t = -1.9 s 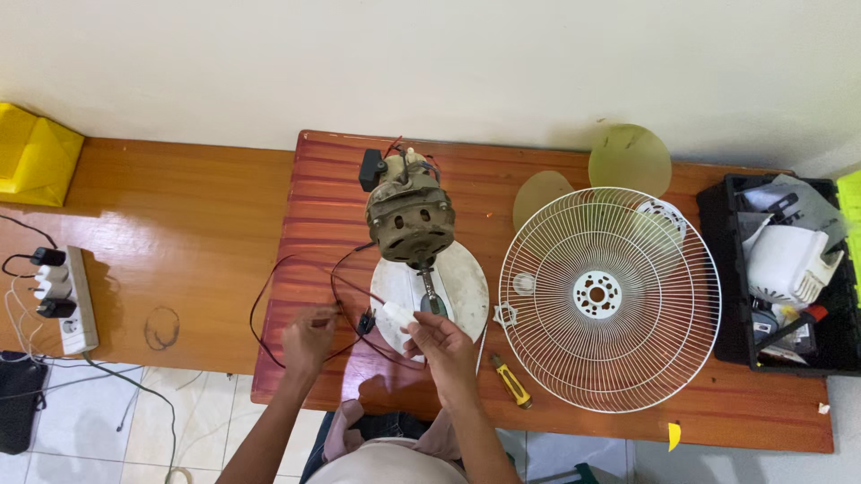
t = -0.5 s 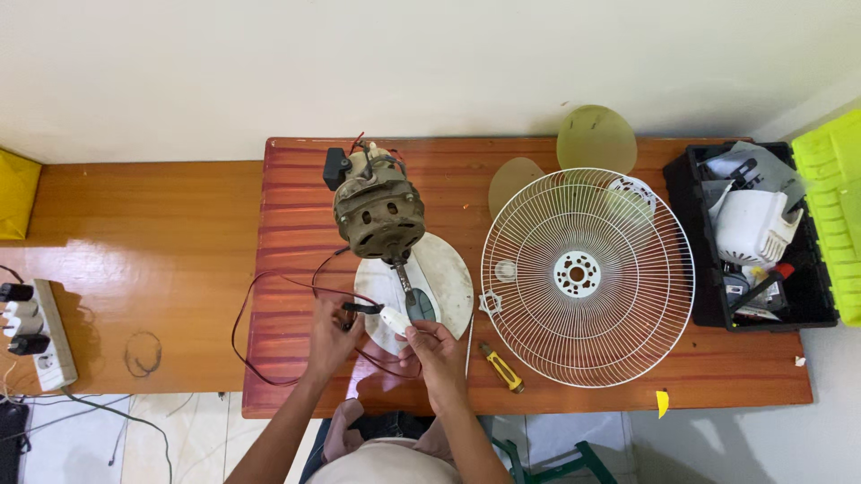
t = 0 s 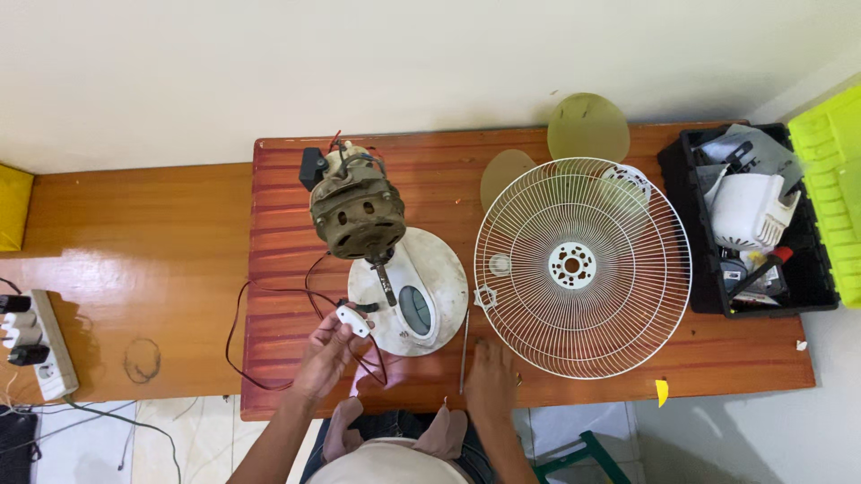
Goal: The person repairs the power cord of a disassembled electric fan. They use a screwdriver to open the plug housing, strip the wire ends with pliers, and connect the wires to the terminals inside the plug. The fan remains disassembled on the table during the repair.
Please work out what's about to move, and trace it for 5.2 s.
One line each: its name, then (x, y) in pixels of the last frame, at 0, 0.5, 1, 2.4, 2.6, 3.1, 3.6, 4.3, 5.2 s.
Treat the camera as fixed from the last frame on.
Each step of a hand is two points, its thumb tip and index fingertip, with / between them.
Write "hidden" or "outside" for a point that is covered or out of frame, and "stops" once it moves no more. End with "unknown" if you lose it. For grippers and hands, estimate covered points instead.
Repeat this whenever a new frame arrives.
white inline switch with power cord: (354, 321) (342, 330) (326, 338) (351, 332) (354, 336) (388, 331) (397, 313) (446, 291) (441, 292)
thin silver screwdriver: (464, 352) (457, 353) (373, 377) (387, 388) (404, 368) (463, 320) (448, 288) (506, 265) (485, 273)
white plastic motor cover: (751, 211) (751, 211) (751, 211) (751, 211) (751, 211) (751, 211) (786, 251) (682, 223) (658, 232)
left hand: (348, 326)/(355, 309) (335, 329)/(346, 311) (324, 346)/(322, 310) (354, 328)/(363, 314) (362, 328)/(365, 317) (397, 317)/(396, 312) (402, 293)/(400, 291) (452, 273)/(453, 272) (447, 278)/(450, 276)
right hand: (476, 363)/(478, 341) (450, 361)/(453, 350) (354, 364)/(350, 345) (379, 367)/(372, 348) (396, 365)/(395, 347) (513, 337)/(511, 323) (712, 266)/(771, 278) (570, 278)/(610, 241) (650, 259)/(640, 264)

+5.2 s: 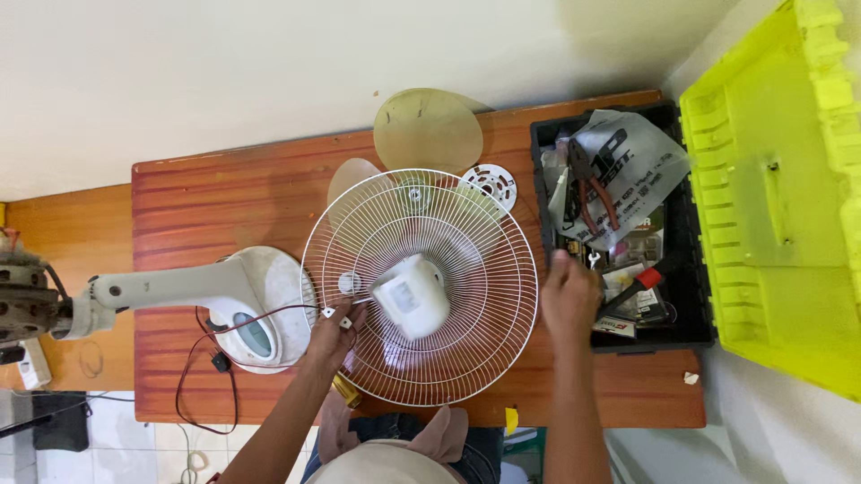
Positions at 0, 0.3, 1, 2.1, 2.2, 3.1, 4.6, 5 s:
white inline switch with power cord: (338, 317) (340, 316) (329, 315) (332, 316) (330, 316) (330, 317) (311, 334) (320, 344)
red, white and blue screwdriver: hidden hidden hidden hidden hidden hidden (572, 253) (650, 311)
left hand: (345, 302)/(349, 298) (348, 301)/(352, 298) (341, 300)/(344, 297) (336, 298)/(339, 296) (334, 300)/(337, 296) (335, 301)/(339, 299) (304, 331)/(317, 312) (314, 341)/(323, 319)
right hand: (559, 263)/(555, 267) (533, 272)/(545, 254) (545, 251)/(558, 215) (577, 258)/(585, 238) (543, 302)/(551, 259) (605, 296)/(583, 270) (596, 247)/(594, 232) (681, 286)/(667, 280)

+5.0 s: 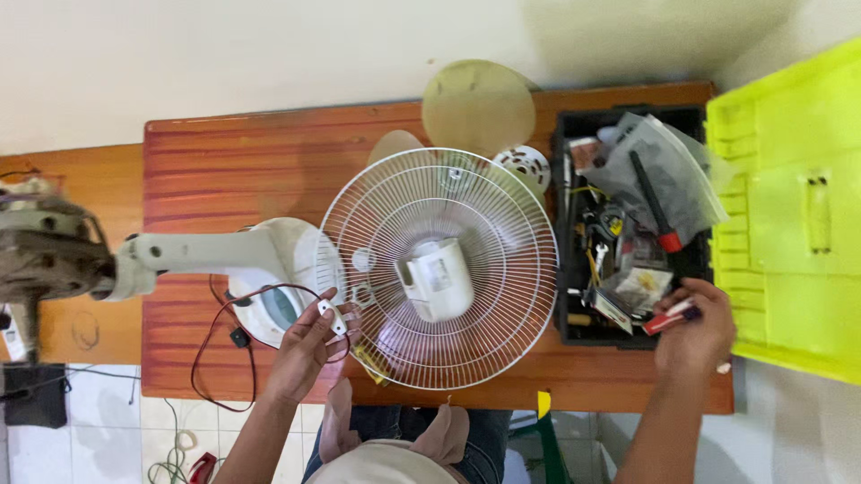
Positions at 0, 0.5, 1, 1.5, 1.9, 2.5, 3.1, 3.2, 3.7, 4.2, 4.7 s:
white inline switch with power cord: (332, 317) (340, 309) (368, 283) (359, 293) (348, 305) (348, 305) (348, 305) (348, 305) (334, 299) (127, 353) (66, 371)
red, white and blue screwdriver: (670, 317) (630, 310) (583, 301) (347, 354) (321, 349) (288, 357) (352, 353) (376, 340) (360, 352) (159, 401) (83, 406)
left hand: (325, 313)/(335, 292) (336, 300)/(348, 278) (364, 293)/(364, 274) (327, 346)/(338, 328) (252, 322)/(264, 308) (237, 337)/(269, 344) (330, 318)/(360, 320) (332, 296)/(367, 300) (358, 295)/(354, 269) (160, 348)/(170, 308) (125, 358)/(126, 321)
right hand: (706, 295)/(692, 288) (571, 274)/(574, 281) (569, 276)/(575, 271) (348, 343)/(350, 297) (333, 359)/(341, 338) (297, 385)/(306, 352) (363, 375)/(358, 356) (376, 363)/(374, 342) (356, 369)/(364, 341) (168, 419)/(159, 393) (114, 431)/(72, 411)

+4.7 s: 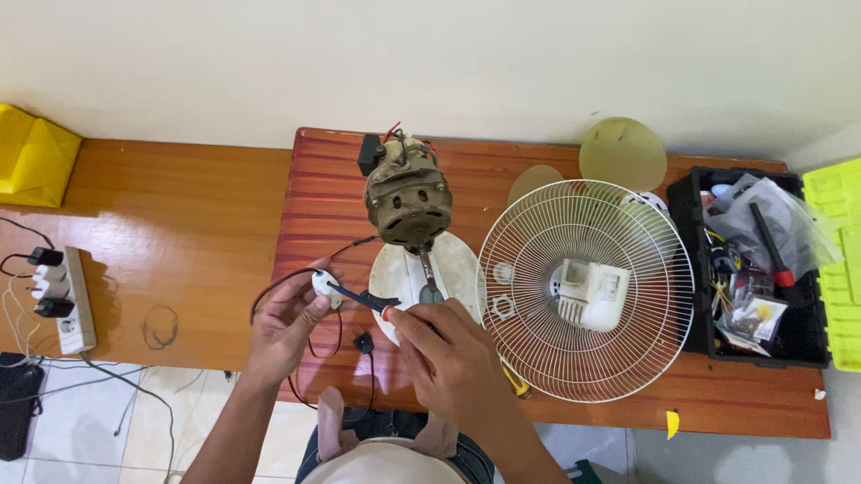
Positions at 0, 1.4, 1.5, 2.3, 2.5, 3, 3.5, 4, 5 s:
white inline switch with power cord: (327, 288) (411, 265) (409, 248) (392, 284) (376, 294) (386, 288) (378, 287) (385, 292) (390, 297)
fan stand with exposed motor: (417, 258) (388, 210) (390, 195) (404, 177) stops
red, white and blue screwdriver: (386, 311) (499, 299) (499, 301) (471, 303) (451, 309) (443, 311) (445, 323) (429, 310) (456, 305)
left hand: (324, 301)/(326, 266) (424, 256)/(381, 225) (421, 241)/(382, 207) (383, 293)/(384, 256) (369, 305)/(361, 262) (377, 302)/(371, 263) (368, 298)/(369, 264) (372, 301)/(383, 270) (382, 308)/(385, 274)
right hand: (402, 342)/(389, 310) (500, 307)/(500, 294) (499, 309)/(500, 295) (482, 321)/(486, 299) (470, 331)/(464, 311) (459, 346)/(449, 315) (449, 345)/(448, 309) (446, 336)/(436, 302) (461, 311)/(476, 261)

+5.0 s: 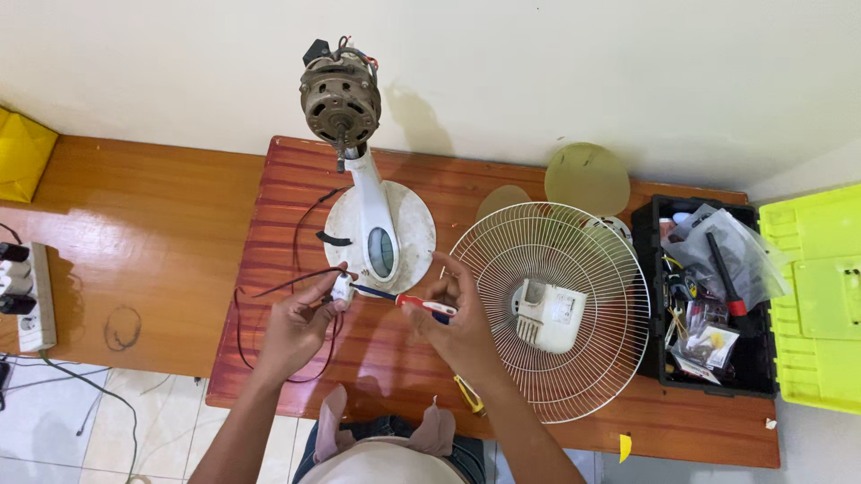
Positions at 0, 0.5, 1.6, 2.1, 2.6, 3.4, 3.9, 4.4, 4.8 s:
white inline switch with power cord: (342, 290) (346, 295) (343, 290) (348, 288) (361, 298) (351, 308) (315, 295) (301, 287) (305, 287)
red, white and blue screwdriver: (406, 301) (404, 298) (402, 302) (402, 311) (406, 306) (395, 311) (380, 317) (354, 333) (356, 326)
left hand: (340, 304)/(345, 270) (344, 308)/(346, 273) (342, 303)/(344, 266) (345, 304)/(348, 268) (361, 311)/(362, 278) (355, 313)/(356, 288) (313, 306)/(316, 278) (303, 298)/(293, 265) (307, 298)/(298, 269)
right hand: (409, 307)/(431, 261) (416, 294)/(435, 249) (411, 299)/(426, 255) (405, 308)/(394, 304) (384, 306)/(385, 297) (386, 311)/(392, 315) (385, 334)/(386, 314) (355, 342)/(361, 325) (355, 337)/(350, 324)

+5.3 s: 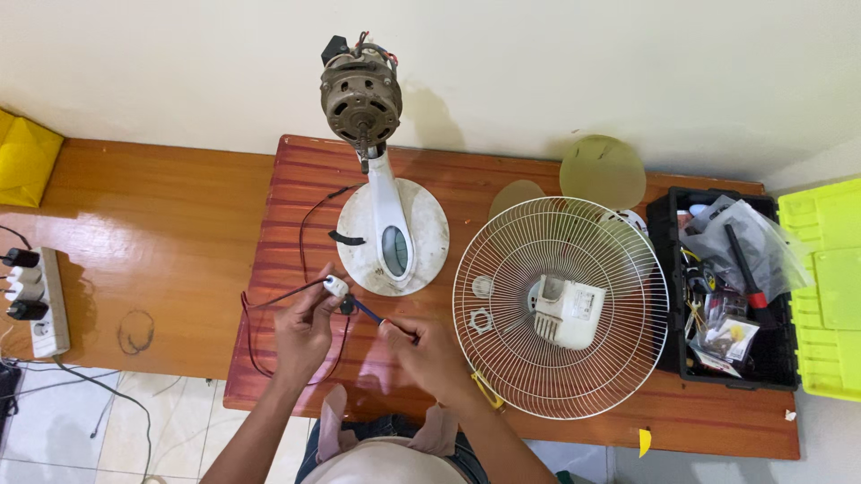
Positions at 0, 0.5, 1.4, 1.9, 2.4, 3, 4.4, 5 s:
white inline switch with power cord: (335, 286) (348, 294) (343, 291) (343, 291) (345, 292) (343, 293) (354, 292) (362, 302)
red, white and blue screwdriver: (386, 325) (406, 320) (402, 311) (400, 310) (405, 310) (403, 313) (416, 310) (396, 305)
left hand: (330, 299)/(335, 280) (343, 306)/(345, 280) (342, 301)/(340, 278) (342, 299)/(341, 277) (343, 300)/(342, 277) (343, 302)/(341, 278) (352, 300)/(353, 279) (362, 307)/(362, 288)
right hand: (384, 332)/(380, 328) (404, 320)/(430, 269) (409, 318)/(422, 280) (401, 313)/(430, 258) (417, 301)/(422, 283) (408, 305)/(414, 279) (404, 321)/(406, 308) (379, 311)/(389, 315)

